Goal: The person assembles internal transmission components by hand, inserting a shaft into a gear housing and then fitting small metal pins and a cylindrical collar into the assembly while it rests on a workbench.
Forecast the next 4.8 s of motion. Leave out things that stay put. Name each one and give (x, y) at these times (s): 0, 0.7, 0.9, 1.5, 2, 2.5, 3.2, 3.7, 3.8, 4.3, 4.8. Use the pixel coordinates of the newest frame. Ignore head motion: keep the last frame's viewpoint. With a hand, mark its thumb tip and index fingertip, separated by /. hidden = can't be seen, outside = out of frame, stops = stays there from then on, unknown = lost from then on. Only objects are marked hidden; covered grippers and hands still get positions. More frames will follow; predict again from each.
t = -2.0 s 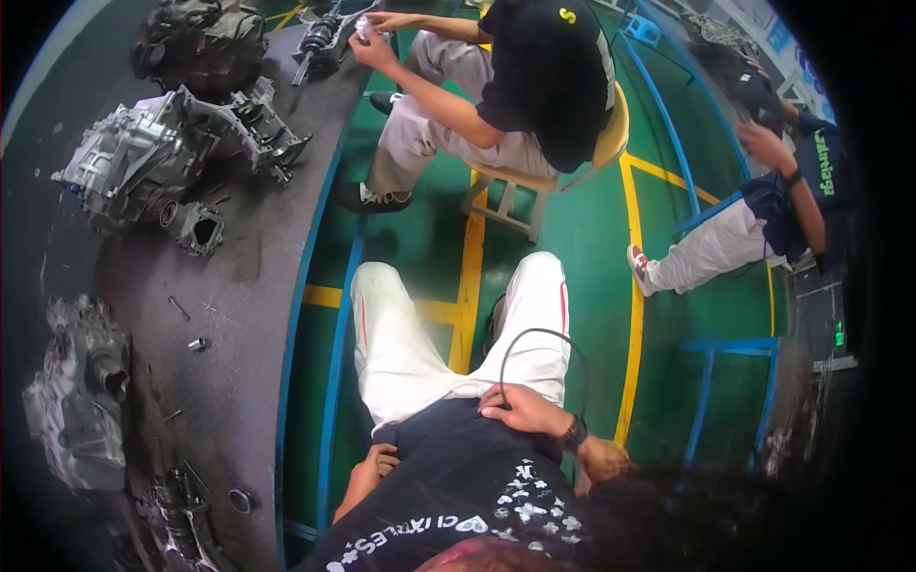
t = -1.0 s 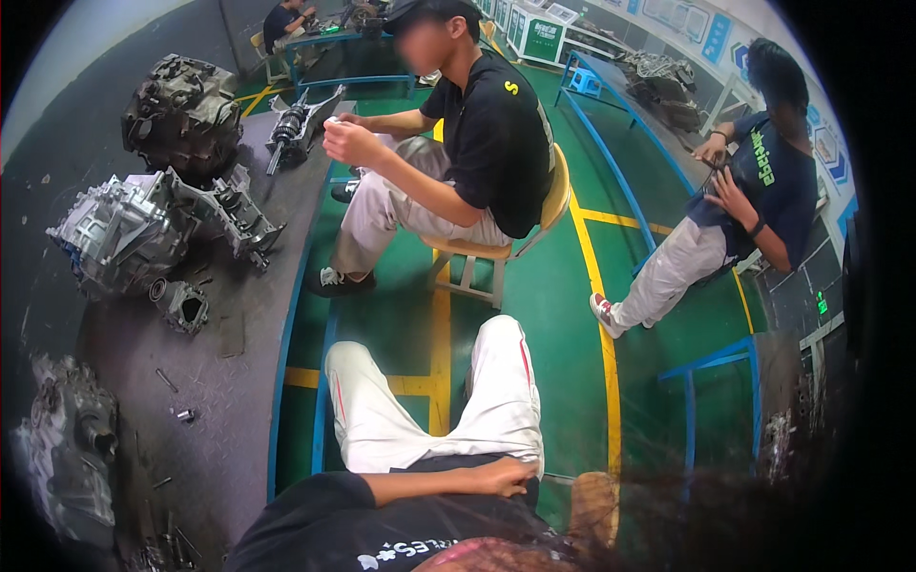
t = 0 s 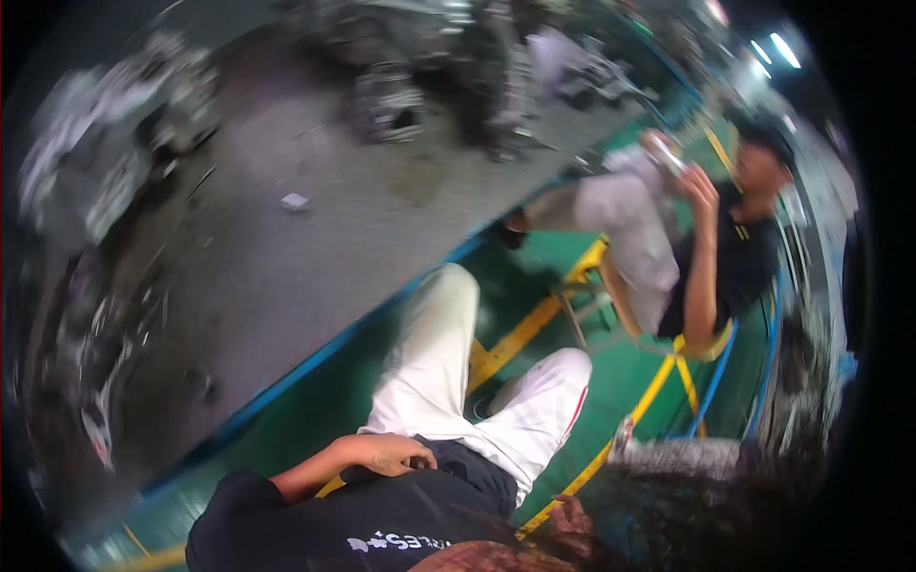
left hand: (418, 471)/(433, 463) (272, 480)/(266, 476) (335, 516)/(324, 519) (340, 516)/(345, 513) (366, 516)/(377, 511) (321, 511)/(328, 501) (306, 486)/(301, 480) (305, 480)/(303, 473) (308, 482)/(303, 474) (313, 484)/(309, 480) (309, 487)/(307, 483)
right hand: (540, 516)/(544, 503) (471, 361)/(468, 340) (442, 369)/(446, 340) (399, 444)/(402, 440) (415, 456)/(426, 451) (429, 371)/(433, 345) (459, 420)/(483, 415) (472, 428)/(494, 409) (463, 422)/(483, 414) (430, 320)/(432, 316) (464, 351)/(460, 354)

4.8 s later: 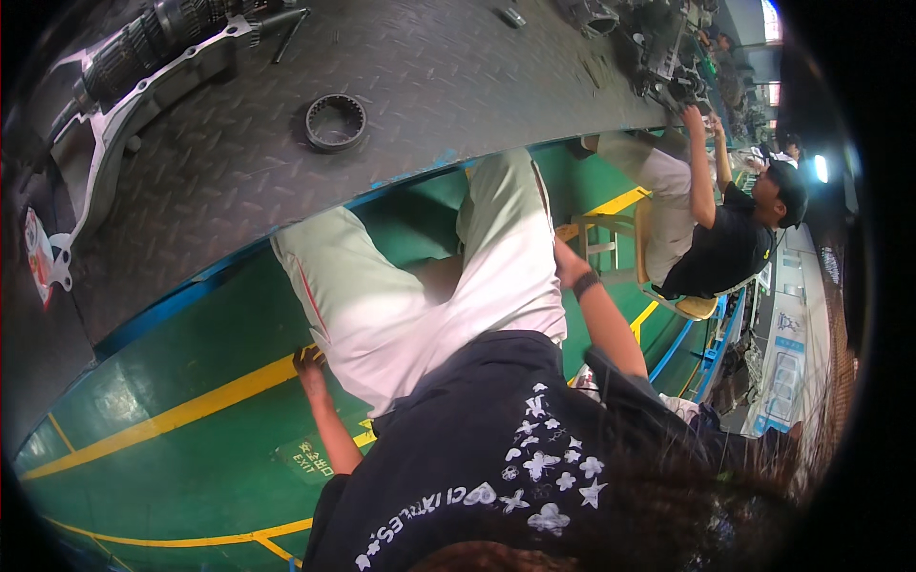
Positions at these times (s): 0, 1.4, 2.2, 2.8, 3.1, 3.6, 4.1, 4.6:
half transmission housing with gear shaft: (150, 50) (150, 50) (150, 50) (150, 50) (150, 50) (150, 50) (175, 41) (180, 40)
left hand: (304, 345)/(297, 340) (289, 360)/(281, 349) (260, 351)/(242, 344) (157, 516)/(89, 440) (84, 287)/(38, 264) (64, 168)/(63, 178) (126, 115)/(115, 156) (120, 105)/(118, 157)
right hand: (542, 226)/(525, 230) (561, 361)/(570, 358) (548, 350)/(534, 344) (535, 283)/(533, 288) (642, 188)/(634, 196) (431, 24)/(419, 8) (271, 40)/(262, 5) (272, 37)/(265, 5)

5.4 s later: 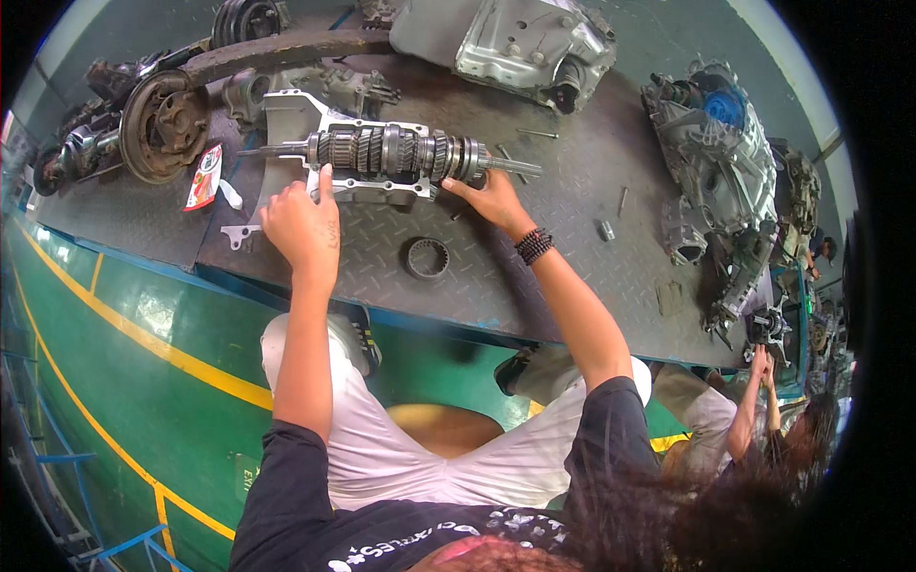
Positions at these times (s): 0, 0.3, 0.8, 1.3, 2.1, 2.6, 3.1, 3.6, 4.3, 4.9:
half transmission housing with gear shaft: (381, 154) (409, 164) (471, 190) (474, 193) (495, 196) (490, 194) (493, 193) stops
left hand: (327, 165)/(305, 193) (355, 172)/(333, 196) (424, 201)/(389, 212) (512, 186)/(507, 127) (498, 216)/(506, 166) (499, 215)/(509, 163) (498, 218)/(509, 164) (494, 217)/(505, 162) (488, 220)/(504, 163) (487, 221)/(504, 162)
right hand: (442, 178)/(457, 148) (473, 194)/(485, 166) (531, 234)/(549, 199) (551, 255)/(556, 200) (551, 239)/(568, 188) (541, 233)/(554, 184) (539, 233)/(553, 184) (541, 238)/(555, 179) (549, 244)/(563, 181) (552, 241)/(571, 192)

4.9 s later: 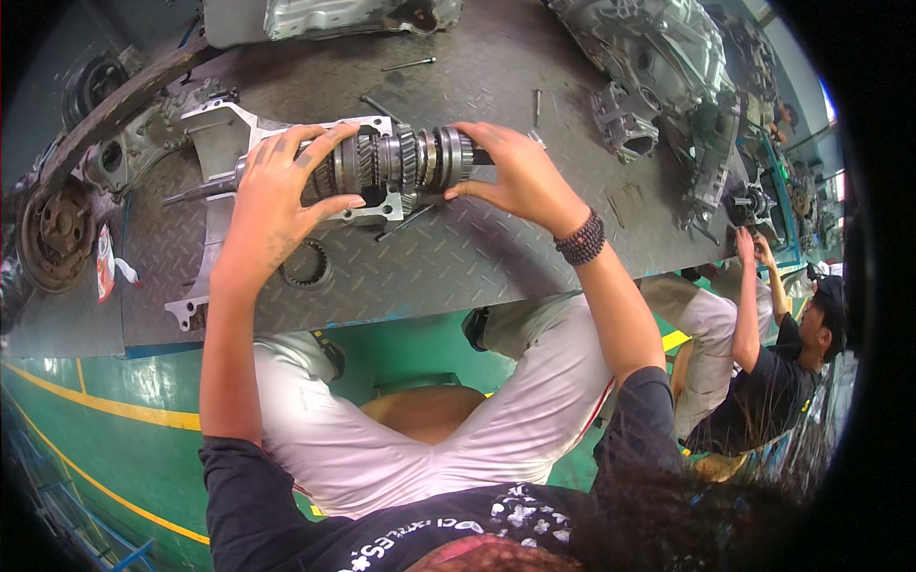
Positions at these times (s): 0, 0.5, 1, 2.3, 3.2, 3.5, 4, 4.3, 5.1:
left hand: (355, 199)/(350, 122) (324, 184)/(308, 129) (326, 192)/(309, 128) (221, 199)/(208, 169) (212, 179)/(202, 189) (214, 178)/(205, 187) (206, 192)/(203, 188) (206, 192)/(199, 188) (209, 186)/(209, 175)
right hand: (451, 188)/(458, 121) (454, 187)/(448, 119) (450, 182)/(445, 116) (470, 185)/(471, 136) (483, 151)/(489, 148) (479, 159)/(490, 154) (480, 151)/(486, 147) (477, 135)/(484, 138) (471, 173)/(485, 168)

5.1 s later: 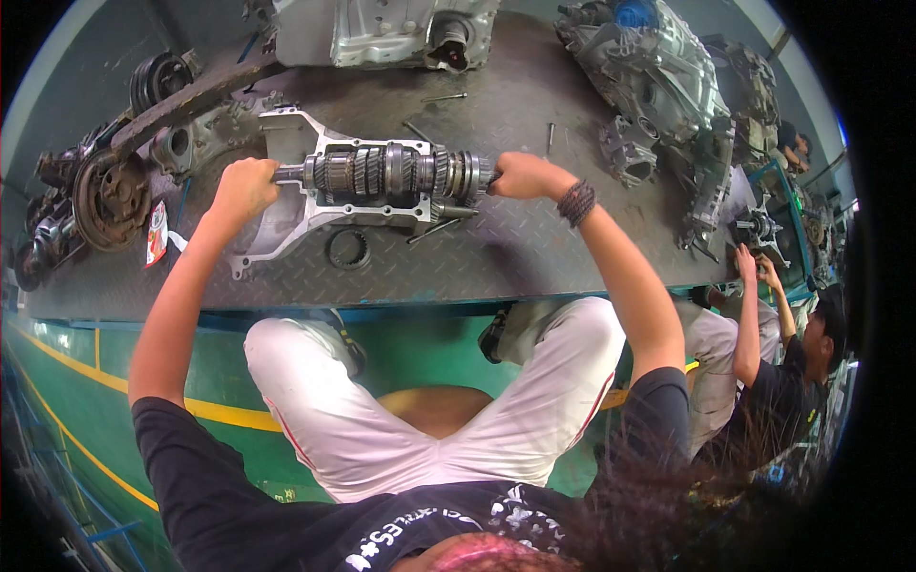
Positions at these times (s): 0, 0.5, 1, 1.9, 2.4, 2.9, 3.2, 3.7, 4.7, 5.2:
half transmission housing with gear shaft: (381, 173) (411, 170) (394, 175) (375, 163) (349, 154) (349, 162) (348, 152) (334, 168) stops
left hand: (267, 180)/(267, 171) (384, 199)/(384, 133) (321, 189)/(323, 145) (336, 185)/(332, 148) (309, 174)/(303, 143) (311, 186)/(310, 142) (303, 177)/(314, 125) (313, 185)/(322, 136) (317, 186)/(316, 137) (325, 154)/(314, 121)
right hand: (490, 191)/(502, 188) (493, 190)/(494, 182) (465, 181)/(471, 174) (443, 166)/(444, 156) (415, 157)/(419, 143) (465, 182)/(469, 137) (488, 177)/(485, 140) (512, 163)/(507, 144) (491, 162)/(485, 148) (536, 169)/(548, 159)

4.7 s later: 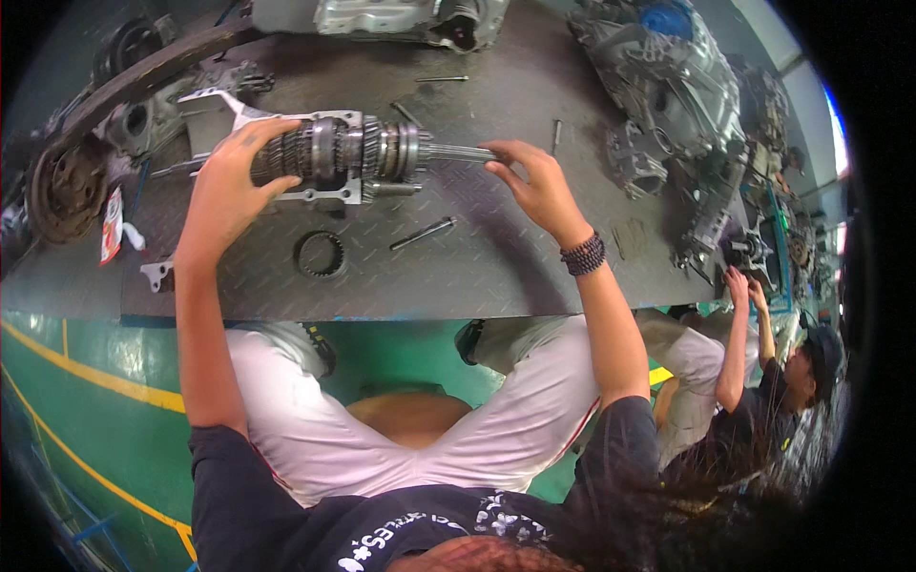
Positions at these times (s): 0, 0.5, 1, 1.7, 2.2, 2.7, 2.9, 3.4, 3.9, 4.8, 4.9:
short shiny cylindrical socket: hidden (547, 167) (436, 242) (411, 219) (419, 233) (435, 218) (445, 215) (437, 249) (459, 200) (481, 208) (475, 209)
left hand: (289, 177)/(292, 116) (301, 140)/(291, 97) (430, 260)/(436, 222) (393, 200)/(427, 214) (395, 207)/(421, 219) (420, 233)/(421, 200) (430, 248)/(430, 186) (427, 267)/(438, 221) (404, 248)/(411, 223) (401, 255)/(400, 238) (402, 257)/(399, 242)
right hand: (497, 159)/(491, 142) (538, 167)/(552, 158) (434, 236)/(424, 220) (436, 250)/(418, 214) (424, 254)/(414, 210) (441, 231)/(435, 185) (437, 231)/(431, 187) (439, 224)/(409, 238) (449, 215)/(457, 188) (479, 217)/(470, 195) (478, 217)/(468, 197)

